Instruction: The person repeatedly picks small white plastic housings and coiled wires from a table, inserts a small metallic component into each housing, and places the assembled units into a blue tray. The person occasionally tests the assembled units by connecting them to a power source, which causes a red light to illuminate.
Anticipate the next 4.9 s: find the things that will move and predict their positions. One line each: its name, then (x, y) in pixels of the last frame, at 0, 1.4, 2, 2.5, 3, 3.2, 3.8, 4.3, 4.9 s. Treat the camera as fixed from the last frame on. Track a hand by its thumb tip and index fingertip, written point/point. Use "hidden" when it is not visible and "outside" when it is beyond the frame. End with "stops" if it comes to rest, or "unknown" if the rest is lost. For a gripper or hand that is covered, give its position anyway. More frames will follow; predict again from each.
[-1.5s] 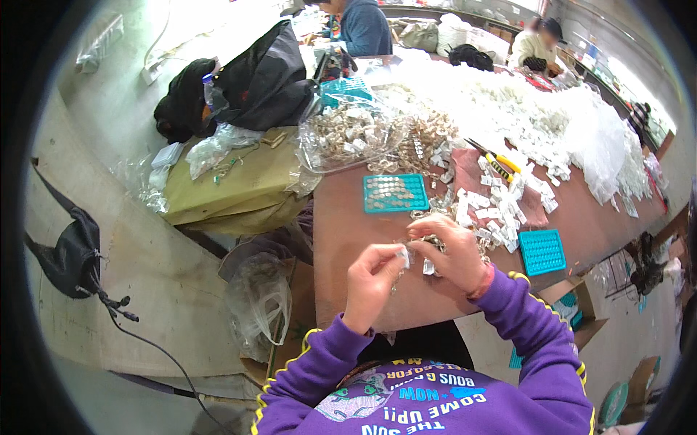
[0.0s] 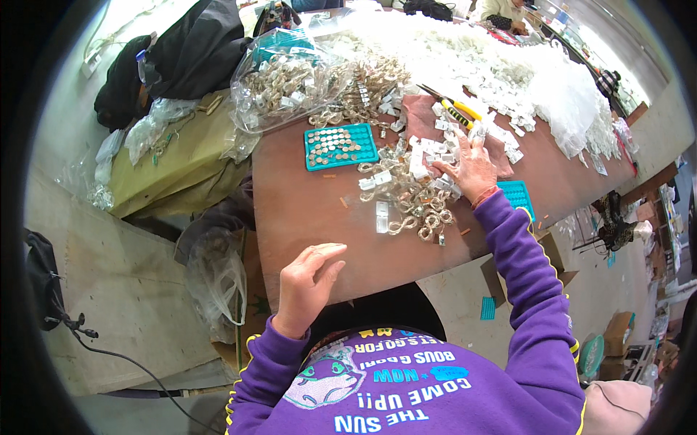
handful of white plastic housings: (449, 152) (363, 176) (348, 186) stops
white hinged plastic housing: hidden (351, 167) (318, 218) (334, 243) (342, 228) (342, 228) (319, 235) (303, 243) (322, 251)
coiled light wire: hidden hidden hidden (396, 174) (409, 145) (410, 149) (381, 212) (382, 227) (362, 221)
left hand: (339, 264)/(341, 248) (344, 170)/(343, 162) (322, 220)/(329, 209) (331, 227)/(332, 221) (364, 224)/(363, 213) (361, 223)/(363, 214) (320, 219)/(336, 212) (330, 228)/(331, 216) (350, 234)/(347, 224)
right hand: (435, 163)/(458, 132) (383, 185)/(369, 170) (385, 176)/(378, 163) (385, 164)/(388, 157) (419, 133)/(424, 130) (424, 126)/(422, 127) (389, 214)/(392, 205) (388, 243)/(381, 216) (362, 236)/(355, 221)

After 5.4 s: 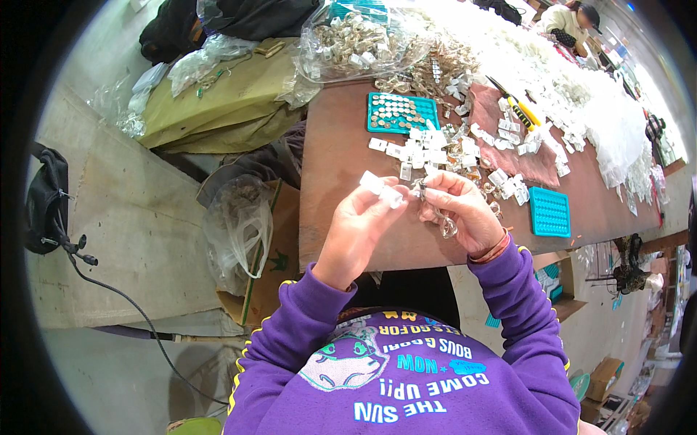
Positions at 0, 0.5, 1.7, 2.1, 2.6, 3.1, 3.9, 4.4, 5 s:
handful of white plastic housings: (421, 148) (421, 148) (421, 148) (421, 148) (421, 148) (421, 148) (415, 174) (420, 179) (420, 179)
white hinged plastic housing: (382, 190) (401, 186) (396, 186) (393, 186) (390, 184) (389, 152) (377, 130) (381, 128) (387, 123)
coiled light wire: (443, 219) (440, 226) (431, 214) (437, 216) (435, 212) (419, 192) (390, 162) hidden hidden
left hand: (388, 198)/(393, 180) (401, 205)/(392, 192) (401, 204)/(387, 197) (400, 202)/(386, 197) (393, 198)/(382, 192) (373, 158)/(379, 157) (361, 127)/(365, 128) (370, 129)/(375, 129) (379, 130)/(382, 128)
right hand: (430, 193)/(423, 189) (418, 205)/(411, 202) (408, 217)/(410, 211) (414, 213)/(419, 207) (413, 212)/(417, 210) (440, 185)/(436, 170) (429, 167)/(425, 158) (424, 123)/(430, 119) (423, 120)/(425, 115)

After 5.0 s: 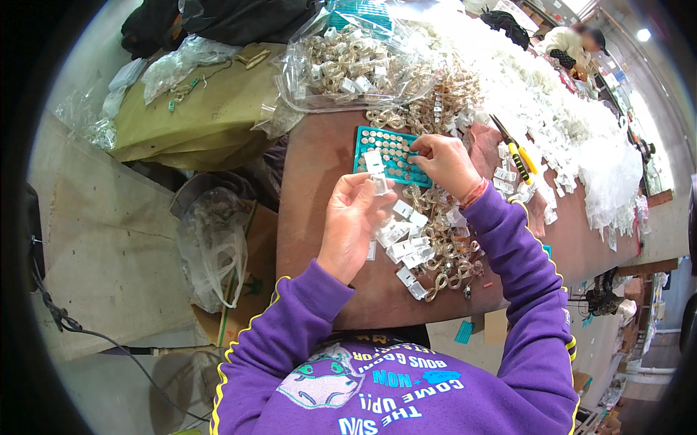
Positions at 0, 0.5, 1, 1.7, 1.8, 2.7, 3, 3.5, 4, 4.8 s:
white hinged plastic housing: (377, 172) (388, 176) (397, 181) (381, 173) (379, 175) (396, 183) (402, 191) (398, 187) (398, 208) (407, 209)
silver button battery: (412, 156) (401, 183) (395, 188) (382, 185) (381, 187) hidden hidden (397, 205) hidden hidden
left hand: (366, 180)/(371, 176) (380, 186)/(379, 179) (381, 189)/(387, 183) (370, 179)/(372, 178) (367, 177)/(370, 177) (388, 191)/(386, 187) (391, 198)/(393, 194) (382, 194)/(390, 186) (378, 193)/(401, 188) (401, 212)/(409, 201)
right hand: (414, 159)/(417, 153) (411, 188)/(411, 181) (405, 197)/(402, 191) (436, 155)/(433, 138) (428, 156)/(427, 148) (403, 195)/(408, 189) (407, 199)/(410, 193) (417, 199)/(419, 171) (410, 218)/(400, 197) (410, 220)/(411, 205)

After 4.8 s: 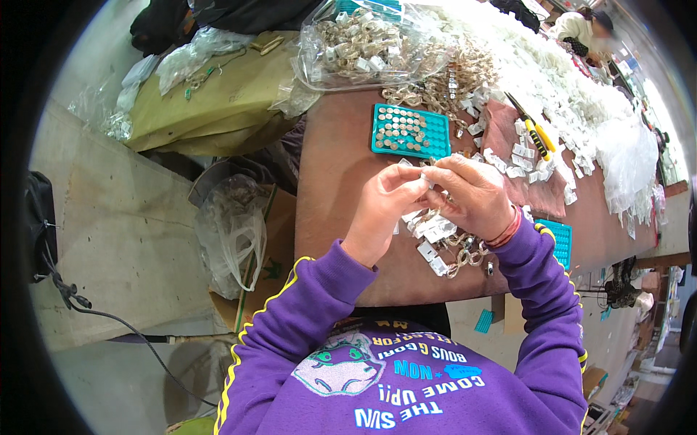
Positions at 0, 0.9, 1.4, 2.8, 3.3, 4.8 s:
white hinged plastic housing: (426, 179) (409, 172) (411, 173) (432, 187) (432, 188) hidden
coiled light wire: hidden (402, 213) (406, 212) (415, 220) (411, 220) hidden
left hand: (420, 183)/(428, 172) (392, 171)/(399, 158) (397, 174)/(404, 162) (419, 179)/(431, 173) (421, 180)/(430, 175) (418, 90)/(427, 49)
right hand: (430, 192)/(430, 175) (548, 180)/(547, 174) (530, 182)/(529, 181) (444, 184)/(443, 181) (443, 190)/(444, 181) (519, 224)/(519, 223)

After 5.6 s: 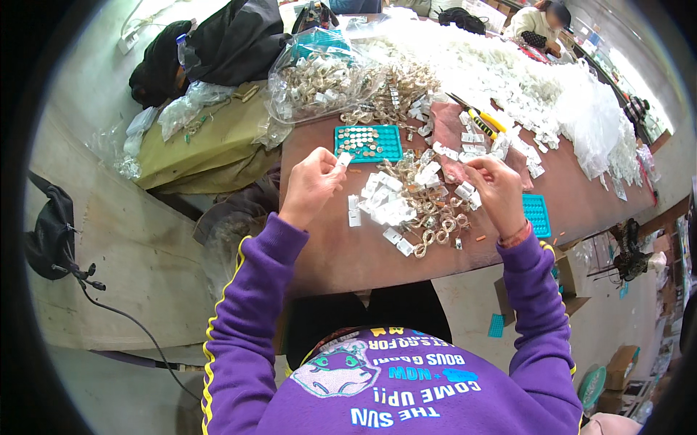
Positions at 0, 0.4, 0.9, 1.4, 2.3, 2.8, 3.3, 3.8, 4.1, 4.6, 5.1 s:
white hinged plastic housing: (341, 164) (322, 197) (346, 202) (337, 192) (372, 199) (379, 210) (386, 206) (377, 214) stops
coiled light wire: hidden (435, 140) (457, 135) (403, 167) (391, 197) (398, 223) (416, 251) (408, 243) (411, 231) (410, 223) (407, 228)
left hand: (342, 166)/(339, 166) (337, 198)/(339, 189) (355, 202)/(356, 185) (344, 193)/(352, 183) (372, 207)/(364, 200) (378, 217)/(370, 209) (384, 224)/(376, 214) (375, 211)/(364, 206) (367, 205)/(364, 207) (368, 211)/(371, 215) (366, 213)/(366, 215)
right hand: (469, 169)/(470, 166) (440, 151)/(436, 147) (460, 140)/(452, 126) (412, 177)/(406, 164) (388, 202)/(387, 189) (389, 216)/(387, 205) (386, 221)/(390, 222) (391, 225)/(391, 230) (386, 224)/(388, 221) stops

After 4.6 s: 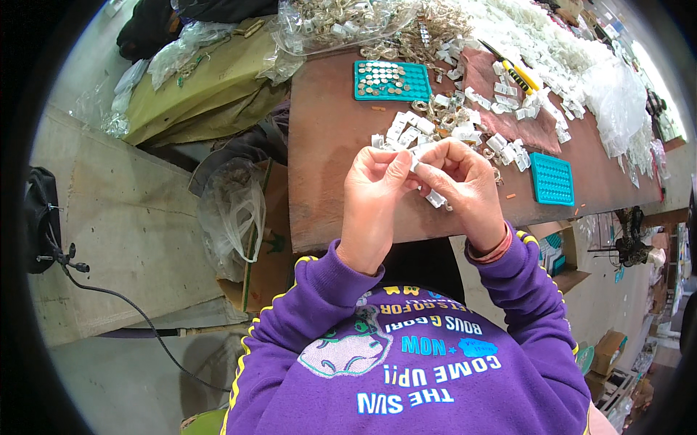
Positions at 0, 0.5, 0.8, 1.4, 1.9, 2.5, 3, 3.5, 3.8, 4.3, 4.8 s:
white hinged plastic housing: (409, 161) (410, 162) (405, 163) (396, 160) (399, 163) (423, 164) (429, 179) (405, 159) (406, 162) (417, 172) (410, 167)
coiled light wire: (449, 172) (445, 178) (442, 181) (447, 197) (435, 209) (437, 223) (426, 231) (442, 205) (451, 203) (451, 200) (446, 205)
left hand: (401, 154)/(403, 159) (400, 156)/(399, 159) (398, 161)/(393, 164) (398, 163)/(384, 158) (395, 162)/(384, 156) (413, 173)/(408, 164) (418, 176)/(418, 172) (406, 162)/(393, 156) (406, 161)/(393, 159) (418, 173)/(403, 165) (403, 159)/(398, 156)
right hand: (417, 170)/(420, 170) (417, 171)/(420, 167) (415, 169)/(417, 172) (418, 179)/(417, 174) (419, 195)/(421, 193) (428, 174)/(436, 175) (432, 179)/(427, 179) (427, 199)/(427, 186) (429, 206)/(435, 187) (426, 192)/(428, 187) (422, 185)/(424, 184)

